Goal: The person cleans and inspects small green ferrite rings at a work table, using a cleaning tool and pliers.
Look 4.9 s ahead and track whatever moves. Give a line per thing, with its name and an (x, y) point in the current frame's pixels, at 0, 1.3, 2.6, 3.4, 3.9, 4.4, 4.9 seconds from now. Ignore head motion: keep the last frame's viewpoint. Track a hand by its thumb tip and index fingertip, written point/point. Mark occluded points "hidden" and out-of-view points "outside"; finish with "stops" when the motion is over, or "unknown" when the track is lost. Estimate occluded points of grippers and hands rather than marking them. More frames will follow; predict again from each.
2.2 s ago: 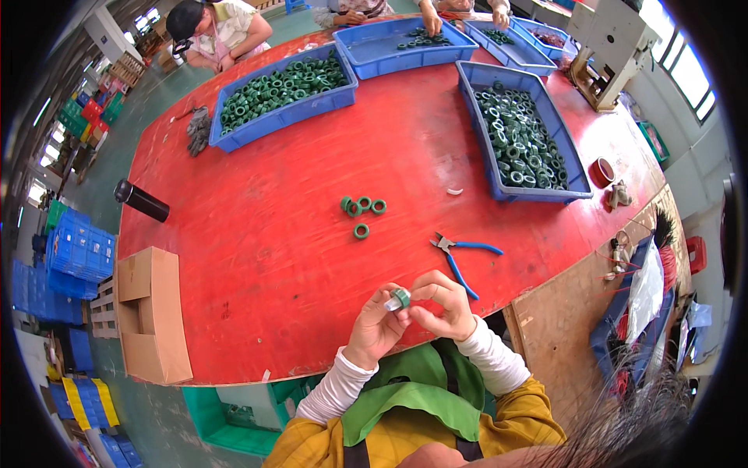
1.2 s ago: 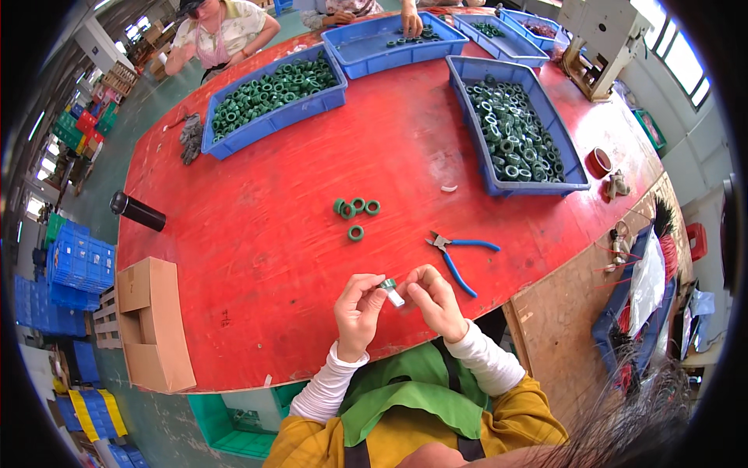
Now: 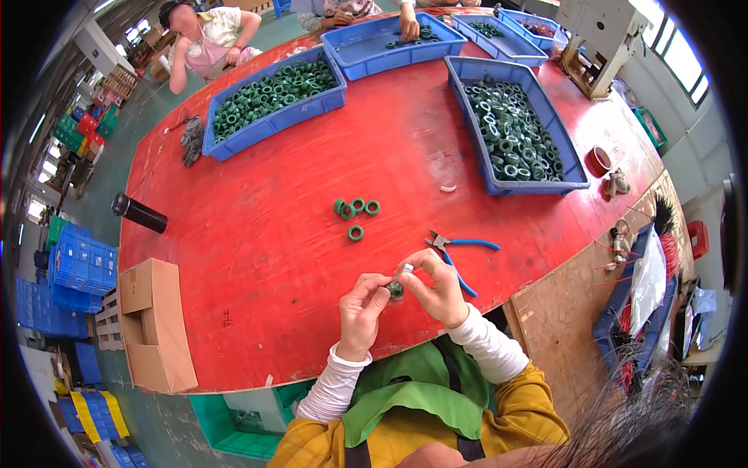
green ferrite ring: (395, 289) (393, 296) (387, 315) (390, 328) (371, 310) stops
small coiled strip of clear tape: (407, 269) (399, 281) (399, 302) (400, 308) (389, 296) stops
left hand: (386, 290)/(392, 279) (385, 293)/(393, 286) (375, 309)/(385, 302) (381, 323)/(391, 317) (358, 306)/(370, 297) stops
right hand: (403, 279)/(406, 267) (404, 278)/(402, 277) (403, 306)/(398, 299) (410, 320)/(406, 313) (400, 306)/(390, 287) (406, 306)/(390, 278) (395, 293)/(383, 288)

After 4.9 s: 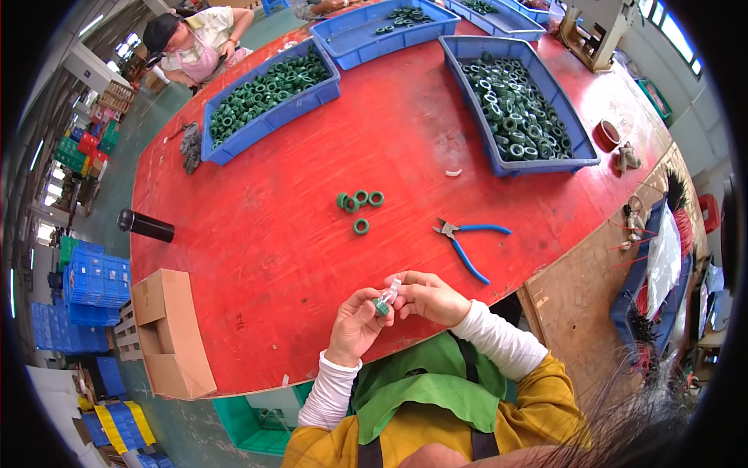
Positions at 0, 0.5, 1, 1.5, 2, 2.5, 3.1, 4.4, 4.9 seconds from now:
green ferrite ring: (381, 307) (387, 312) (391, 316) (395, 315) (396, 317) (400, 323) (400, 321) (394, 298) (397, 299)
small coiled strip of clear tape: (394, 287) (411, 272) (402, 273) (391, 290) (411, 274) (398, 289) (405, 290) (390, 308) (400, 303)
left hand: (367, 305)/(379, 293) (384, 313)/(385, 302) (391, 318)/(389, 308) (392, 318)/(389, 288) (394, 318)/(389, 287) (399, 326)/(402, 299) (397, 325)/(400, 315) (382, 299)/(389, 289) (387, 296)/(395, 289)
right hand: (405, 285)/(393, 280) (413, 275)/(411, 260) (409, 277)/(402, 261) (400, 293)/(392, 278) (417, 274)/(411, 259) (402, 296)/(396, 280) (408, 288)/(403, 275) (403, 310)/(400, 292) (400, 307)/(400, 291)

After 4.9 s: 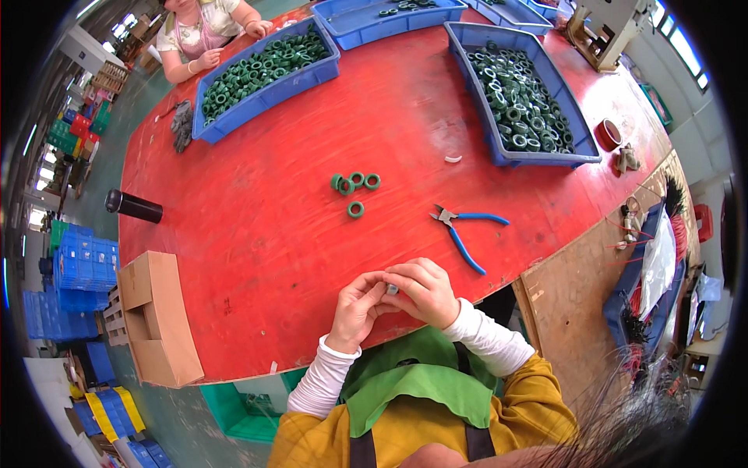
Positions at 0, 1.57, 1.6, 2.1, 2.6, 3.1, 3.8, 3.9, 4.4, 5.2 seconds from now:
green ferrite ring: (389, 287) (402, 298) (402, 299) (379, 294) (370, 299) (381, 298) (383, 281) (383, 277) (384, 268) (392, 281)
small coiled strip of clear tape: (393, 290) (411, 252) (410, 254) (390, 282) (382, 287) (391, 280) (378, 289) (385, 290) (399, 291) (410, 260)
left hand: (379, 282)/(388, 276) (390, 294)/(397, 287) (391, 295)/(398, 288) (362, 287)/(375, 280) (354, 291)/(369, 284) (365, 292)/(380, 285) (367, 282)/(373, 274) (371, 281)/(377, 274) (374, 272)/(379, 266) (381, 283)/(386, 273)
right hand: (392, 295)/(393, 278) (413, 251)/(413, 257) (411, 254)/(410, 261) (409, 288)/(399, 258) (402, 291)/(387, 275) (400, 284)/(390, 269) (401, 293)/(397, 272) (400, 294)/(394, 279) (398, 293)/(400, 288) (411, 265)/(416, 254)

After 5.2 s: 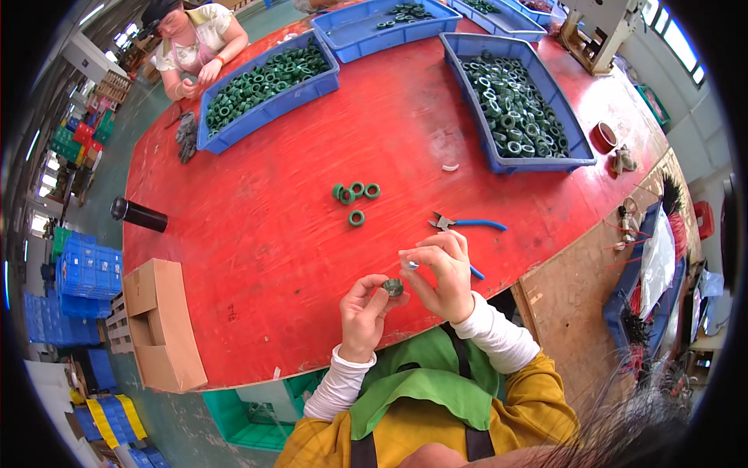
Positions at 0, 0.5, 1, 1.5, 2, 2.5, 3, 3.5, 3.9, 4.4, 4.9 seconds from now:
green ferrite ring: (393, 287) (398, 296) (395, 294) (394, 289) (396, 285) (395, 283) (398, 295) (401, 300) (399, 302) (398, 294) (394, 295)
small coiled strip of clear tape: (410, 266) (401, 278) (398, 291) (392, 303) (400, 313) (417, 303) (411, 276) (405, 283) (399, 289) (397, 305) (399, 307)
left hand: (382, 289)/(387, 279) (386, 296)/(392, 287) (381, 295)/(388, 287) (384, 290)/(393, 281) (386, 289)/(392, 281) (383, 285)/(389, 279) (387, 294)/(395, 287) (388, 299)/(394, 290) (389, 301)/(395, 293) (389, 295)/(396, 288) (387, 292)/(393, 287)
right hand: (411, 270)/(416, 259) (406, 280)/(399, 272) (408, 295)/(398, 277) (408, 292)/(403, 277) (406, 306)/(403, 298) (413, 300)/(418, 292) (413, 277)/(417, 268) (410, 284)/(407, 278) (411, 297)/(406, 285) (409, 304)/(411, 290) (402, 310)/(403, 299)

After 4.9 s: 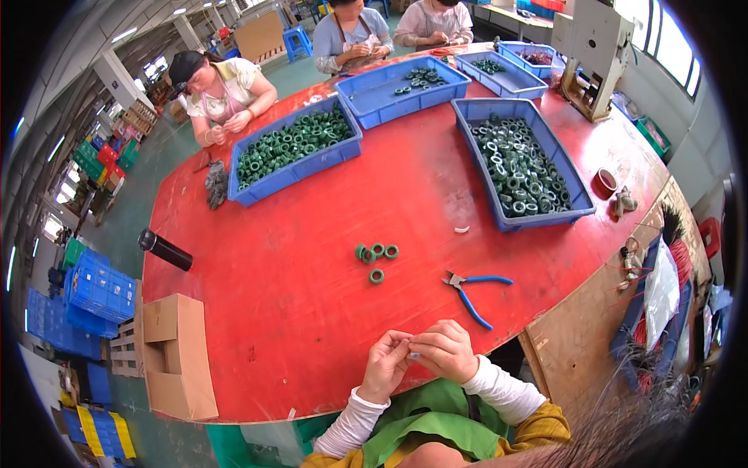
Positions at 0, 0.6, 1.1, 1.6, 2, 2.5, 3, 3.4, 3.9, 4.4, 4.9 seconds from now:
small coiled strip of clear tape: (414, 355) (427, 358) (434, 318) (416, 330) (413, 342) (405, 352) (412, 355) (426, 348) (444, 331) (420, 319) (418, 319)
left hand: (403, 341)/(408, 337) (396, 333)/(402, 327) (402, 344)/(407, 335) (401, 345)/(407, 339) (400, 344)/(406, 339) (397, 340)/(405, 336) (403, 341)/(409, 337) (401, 337)/(407, 335) (406, 338)/(409, 332) (408, 349)/(415, 342) (410, 358)/(419, 348)
right hand: (416, 357)/(417, 347) (417, 359)/(422, 346) (425, 326)/(435, 314) (417, 334)/(417, 319) (421, 344)/(419, 331) (424, 347)/(421, 335) (419, 355)/(418, 348) (426, 349)/(426, 344) (439, 335)/(446, 327) (425, 314)/(424, 324) (420, 318)/(419, 325)

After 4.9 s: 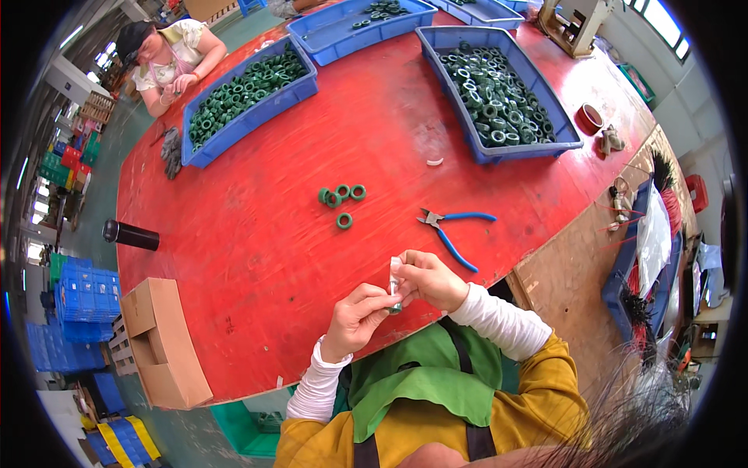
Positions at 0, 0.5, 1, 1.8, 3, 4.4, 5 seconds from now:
green ferrite ring: (395, 308) (393, 310) (390, 309) (384, 291) (388, 280) (383, 282) (367, 283)
small coiled strip of clear tape: (395, 267) (390, 277) (387, 291) (382, 302) (398, 328) (419, 243) (411, 285)
left hand: (391, 311)/(400, 299) (391, 313)/(396, 306) (385, 308)/(391, 302) (376, 294)/(383, 285) (373, 279)/(377, 278) (384, 293)/(386, 283) (367, 289)/(371, 280)
right hand: (397, 266)/(397, 273) (397, 281)/(399, 269) (395, 295)/(392, 281) (398, 305)/(397, 287) (390, 330)/(401, 320) (413, 246)/(414, 248) (402, 287)/(402, 279)

